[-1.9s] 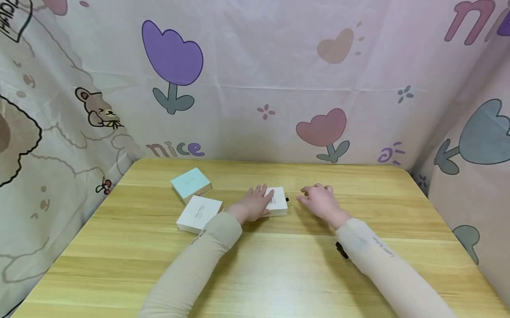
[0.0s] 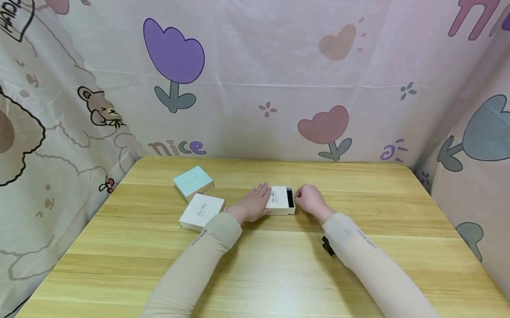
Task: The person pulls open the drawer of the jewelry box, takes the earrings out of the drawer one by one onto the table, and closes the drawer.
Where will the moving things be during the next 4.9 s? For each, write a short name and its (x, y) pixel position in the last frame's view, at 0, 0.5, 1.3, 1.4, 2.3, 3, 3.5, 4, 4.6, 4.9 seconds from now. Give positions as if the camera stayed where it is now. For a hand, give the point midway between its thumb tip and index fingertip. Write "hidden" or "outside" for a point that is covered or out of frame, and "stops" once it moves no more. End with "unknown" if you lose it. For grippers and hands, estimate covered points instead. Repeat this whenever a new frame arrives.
pearl stud earring: hidden (290, 195) (293, 196) (293, 196) hidden (293, 192) (325, 184) (336, 190) stops
right hand: (293, 202) (300, 202) (302, 203) (302, 202) (289, 196) (293, 194) (325, 186) (336, 193) stops

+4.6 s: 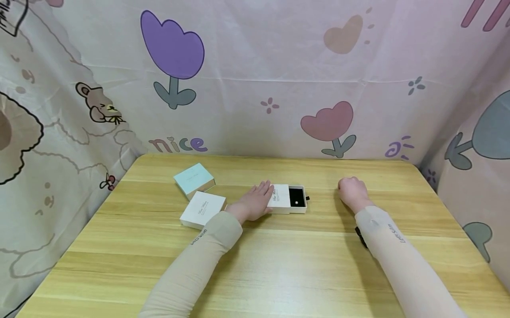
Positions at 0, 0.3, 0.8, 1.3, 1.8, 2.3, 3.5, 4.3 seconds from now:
pearl stud earring: (296, 202) (296, 202) (296, 202) (297, 202) (297, 202) (309, 189) (346, 195) (345, 196)
right hand: (339, 190) (339, 189) (306, 188) (293, 204) (294, 205) (306, 189) (347, 196) (346, 194)

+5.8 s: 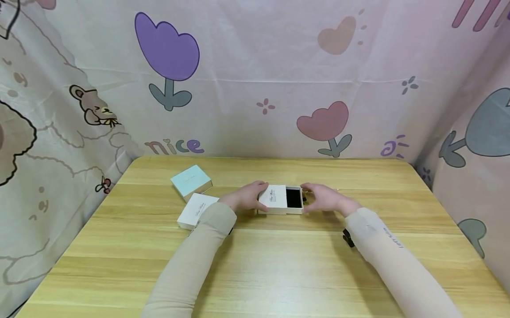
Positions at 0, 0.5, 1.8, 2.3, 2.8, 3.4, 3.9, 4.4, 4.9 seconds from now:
small white jewelry box with black pull tab: (278, 199) (277, 199) (273, 199) (275, 196) (284, 188) stops
larger white jewelry box with peach drawer: (198, 211) (198, 211) (198, 211) (198, 211) (198, 211) (198, 211) (198, 211) (205, 218) (220, 220)
left hand: (264, 197) (264, 197) (265, 196) (266, 196) (274, 191) (277, 189) (267, 193) (207, 215) (230, 214)
right hand: (297, 199) (292, 199) (280, 200) (278, 197) (287, 189) (289, 187) (288, 188) (293, 184) (305, 186)

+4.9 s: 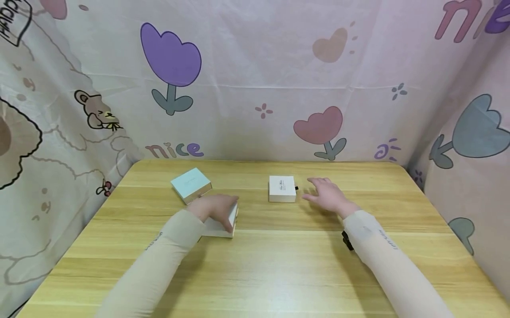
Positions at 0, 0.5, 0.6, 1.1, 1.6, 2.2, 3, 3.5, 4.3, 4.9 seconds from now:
larger white jewelry box with peach drawer: (220, 219) (238, 220) (238, 219) (253, 219) (270, 216) (274, 215) (279, 213) stops
left hand: (230, 215) (248, 217) (245, 216) (249, 219) (263, 217) unknown
right hand: (302, 187) (307, 191) (308, 191) (309, 195) (313, 197) (315, 198) (293, 210) (291, 212) (292, 213) (301, 213)

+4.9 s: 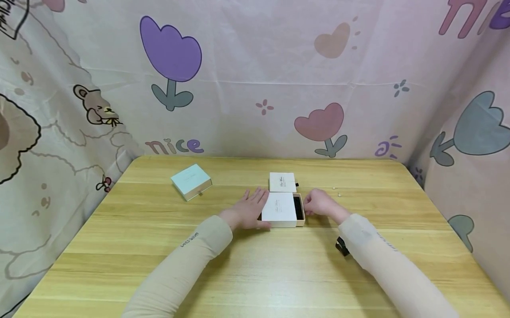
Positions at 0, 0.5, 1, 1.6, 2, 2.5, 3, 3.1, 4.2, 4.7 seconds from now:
small silver earring: hidden (297, 204) (300, 204) (301, 205) (302, 205) (303, 205) (303, 205) (302, 204) (350, 187) (346, 189)
right hand: (301, 210) (309, 211) (312, 211) (312, 211) (315, 206) (301, 207) (302, 206) (302, 206) (352, 190) (347, 189)

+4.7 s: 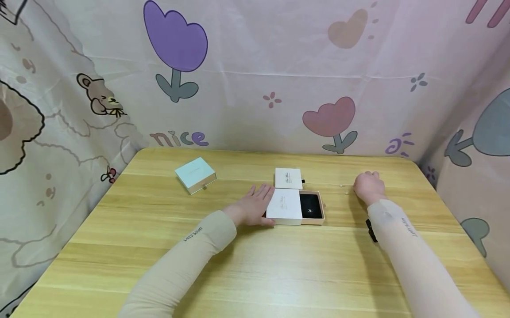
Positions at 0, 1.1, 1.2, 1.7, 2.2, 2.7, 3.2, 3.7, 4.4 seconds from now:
small silver earring: (310, 211) (310, 211) (310, 210) (310, 211) (310, 210) (310, 210) (312, 207) (355, 180) (363, 193)
right hand: (356, 188) (307, 209) (307, 214) (310, 212) (311, 211) (310, 213) (312, 207) (353, 181) (363, 193)

